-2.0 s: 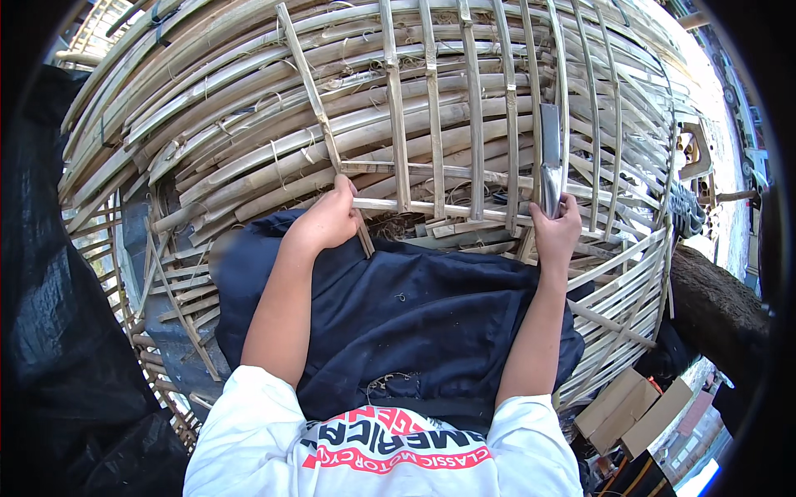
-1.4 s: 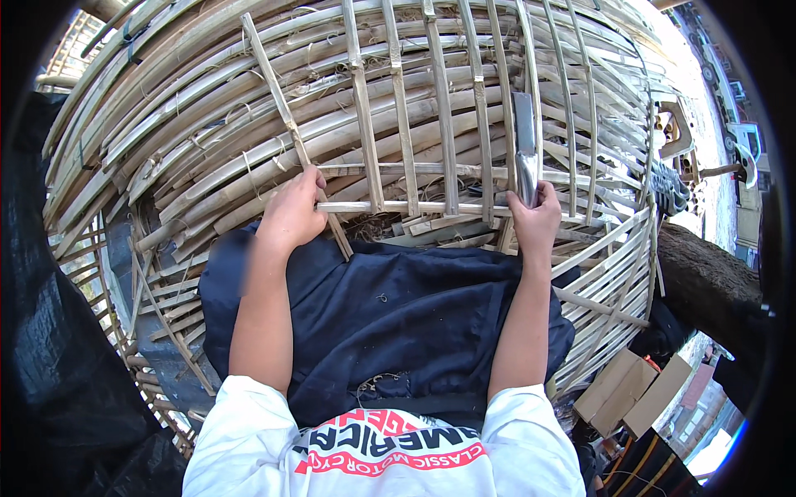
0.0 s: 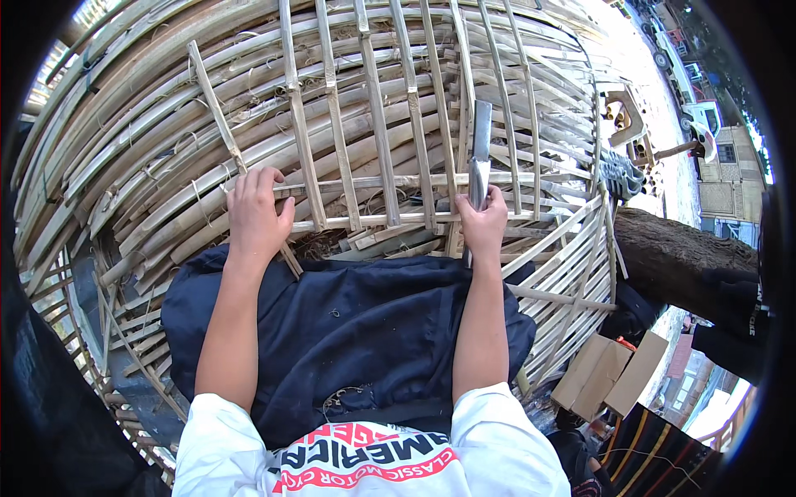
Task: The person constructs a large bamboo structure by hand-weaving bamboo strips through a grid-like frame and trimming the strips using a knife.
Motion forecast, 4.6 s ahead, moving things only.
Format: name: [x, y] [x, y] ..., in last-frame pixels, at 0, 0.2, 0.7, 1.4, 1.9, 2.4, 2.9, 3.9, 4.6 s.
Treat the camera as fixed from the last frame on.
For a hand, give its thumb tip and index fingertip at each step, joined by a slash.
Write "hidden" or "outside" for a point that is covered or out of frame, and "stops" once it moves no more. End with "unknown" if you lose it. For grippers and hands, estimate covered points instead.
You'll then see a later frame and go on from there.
steel knife with tubular metal handle: [479, 171] [484, 171] [485, 218] [495, 219] [493, 215] [505, 214] [483, 208] [508, 217] [511, 224]
ladder-like bamboo slat frame: [400, 94] [403, 94] [404, 87] [410, 85] [414, 83] [414, 85] [406, 88] [427, 111] [431, 126]
left hand: [287, 200]/[277, 181] [289, 195]/[283, 175] [298, 174]/[295, 175] [311, 172]/[306, 178] [317, 174]/[313, 177] [317, 173]/[314, 183] [312, 175]/[308, 186] [312, 170]/[306, 179] [311, 168]/[303, 180]
right hand: [460, 195]/[476, 189] [465, 195]/[479, 191] [484, 250]/[493, 229] [493, 249]/[508, 226] [491, 246]/[501, 224] [491, 245]/[505, 220] [481, 241]/[488, 218] [489, 248]/[500, 221] [492, 252]/[506, 230]

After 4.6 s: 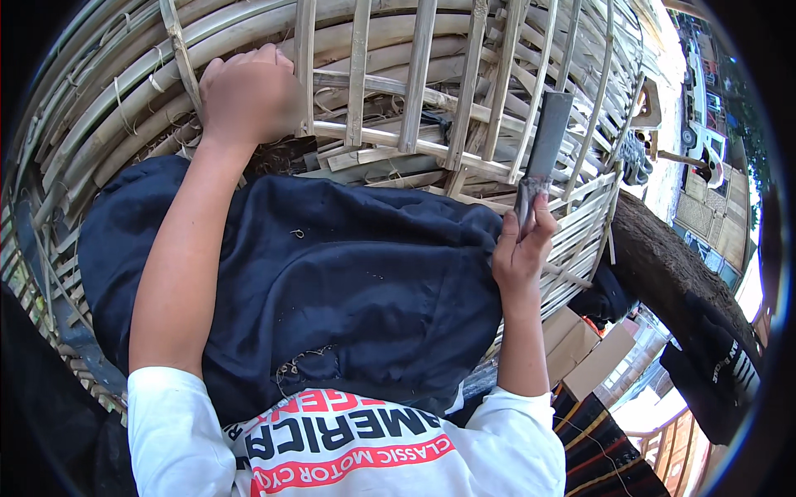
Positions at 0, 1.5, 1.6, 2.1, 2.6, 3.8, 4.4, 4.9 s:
steel knife with tubular metal handle: [537, 176] [555, 179] [500, 163] [539, 159] [524, 158] [583, 198] [521, 172] hidden
ladder-like bamboo slat frame: [465, 25] [464, 4] [466, 9] [464, 20] [463, 28] outside outside outside
left hand: [279, 50]/[265, 67] [282, 41]/[267, 67] [284, 45]/[269, 71] [277, 41]/[262, 65] [277, 45]/[262, 70] [266, 38]/[259, 47] [176, 225]/[158, 205] [190, 208]/[179, 189]
right hand: [505, 203]/[529, 182] [531, 214]/[558, 190] [494, 196]/[509, 172] [507, 190]/[521, 168] [510, 194]/[524, 175] [554, 213]/[573, 203] [496, 178]/[508, 172] unknown

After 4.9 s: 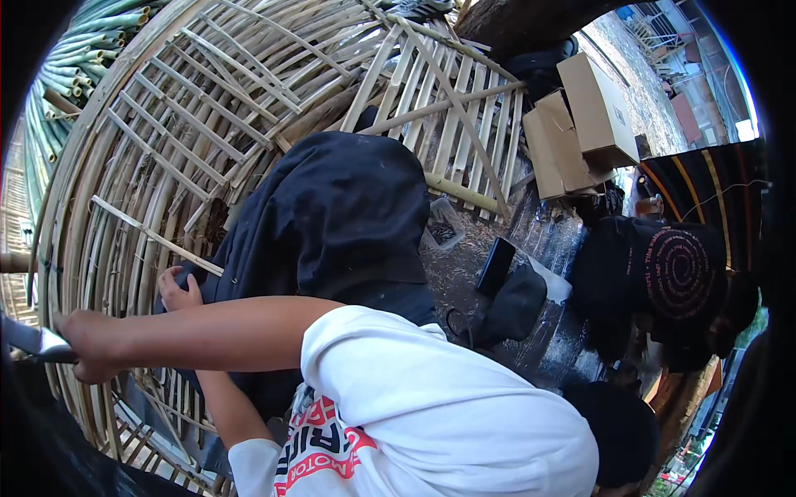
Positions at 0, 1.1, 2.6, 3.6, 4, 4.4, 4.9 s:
steel knife with tubular metal handle: [35, 340] [376, 159] [279, 146] [322, 121] [317, 124] [318, 118] [312, 112]
ladder-like bamboo slat frame: [224, 109] [224, 109] [214, 108] [256, 108] [254, 110] [237, 106] [230, 92]
left hand: [188, 275]/[178, 270] [214, 214]/[189, 211] [181, 248]/[166, 239] [99, 162]/[101, 147] [104, 165]/[102, 151] [126, 185]/[109, 173] [200, 234]/[184, 234]
right hand: [85, 366]/[70, 336] [364, 177]/[367, 167] [258, 138]/[270, 133] [299, 121]/[321, 108] [294, 129]/[312, 114] [292, 118]/[315, 108] [288, 106]/[304, 101]

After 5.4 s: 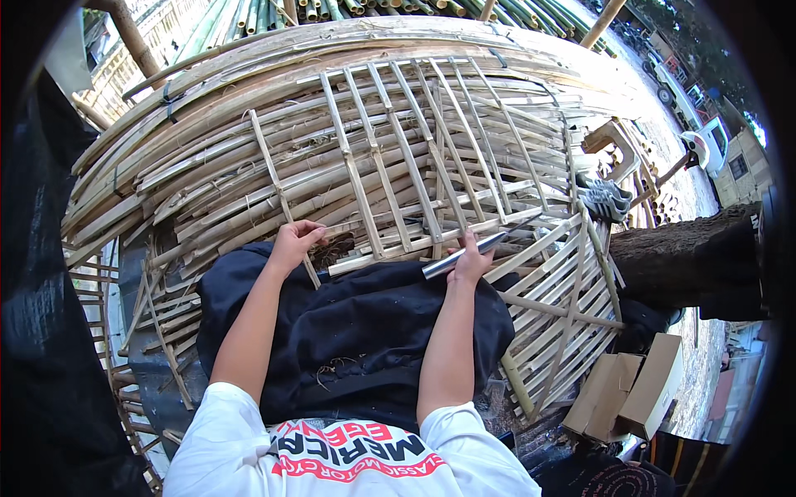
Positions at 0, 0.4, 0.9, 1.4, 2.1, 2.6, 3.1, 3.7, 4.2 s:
left hand: [323, 230]/[325, 230] [321, 229]/[323, 230] [321, 231]/[323, 231] [319, 226]/[323, 225] [316, 209]/[320, 208] [325, 212]/[329, 212] [319, 215]/[323, 214] [309, 217]/[312, 214] [305, 225]/[303, 220]
right hand: [470, 229]/[481, 231] [468, 229]/[480, 231] [469, 229]/[481, 230] [471, 227]/[480, 230] [471, 225]/[482, 231] [468, 226]/[483, 228] [465, 228]/[481, 228] [452, 235]/[463, 237] [467, 250]/[478, 247]

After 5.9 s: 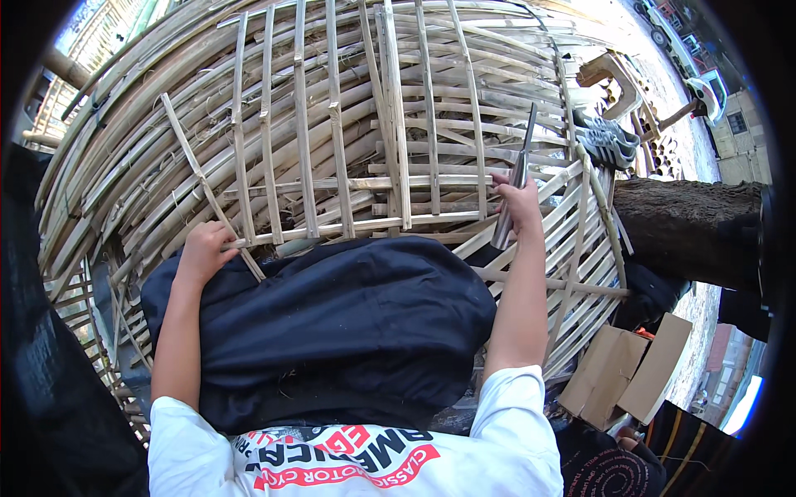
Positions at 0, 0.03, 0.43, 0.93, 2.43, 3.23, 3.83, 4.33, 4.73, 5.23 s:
left hand: [235, 252]/[229, 240] [236, 252]/[230, 240] [245, 253]/[239, 240] [250, 254]/[243, 241] [389, 223]/[404, 203] [393, 230]/[403, 201] [387, 232]/[391, 203] [383, 229]/[397, 203] [397, 236]/[408, 207] [431, 222]/[437, 191]
right hand: [498, 186]/[501, 173] [499, 187]/[503, 174] [504, 196]/[516, 182] [503, 190]/[510, 172] [499, 176]/[509, 157] [499, 178]/[508, 159] [499, 178]/[508, 160] [497, 183]/[506, 165] [497, 179]/[507, 160] [501, 182]/[512, 165]

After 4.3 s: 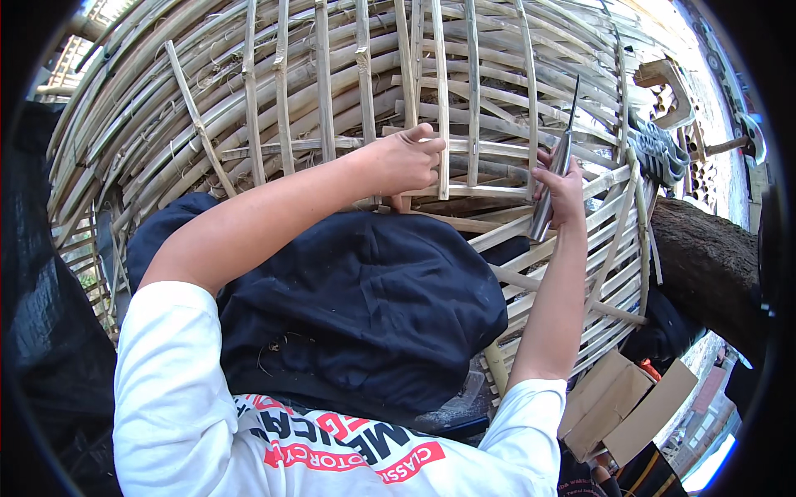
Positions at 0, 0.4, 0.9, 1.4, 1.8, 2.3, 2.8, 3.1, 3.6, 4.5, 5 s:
left hand: [394, 200]/[413, 173] [407, 212]/[424, 181] [449, 201]/[462, 167] [449, 196]/[450, 187] [440, 204]/[439, 189] [413, 206]/[416, 168] [400, 201]/[422, 177] [402, 203]/[420, 180] [404, 203]/[422, 182] [407, 204]/[417, 181] [344, 206]/[341, 148]
right hand: [533, 169]/[546, 151] [533, 165]/[548, 145] [538, 169]/[553, 152] [535, 157]/[551, 150] [533, 162]/[549, 154] [532, 162]/[548, 153] [525, 162]/[543, 149] [526, 161]/[543, 149] [529, 160]/[547, 152] [530, 160]/[543, 151] [541, 181]/[553, 175]

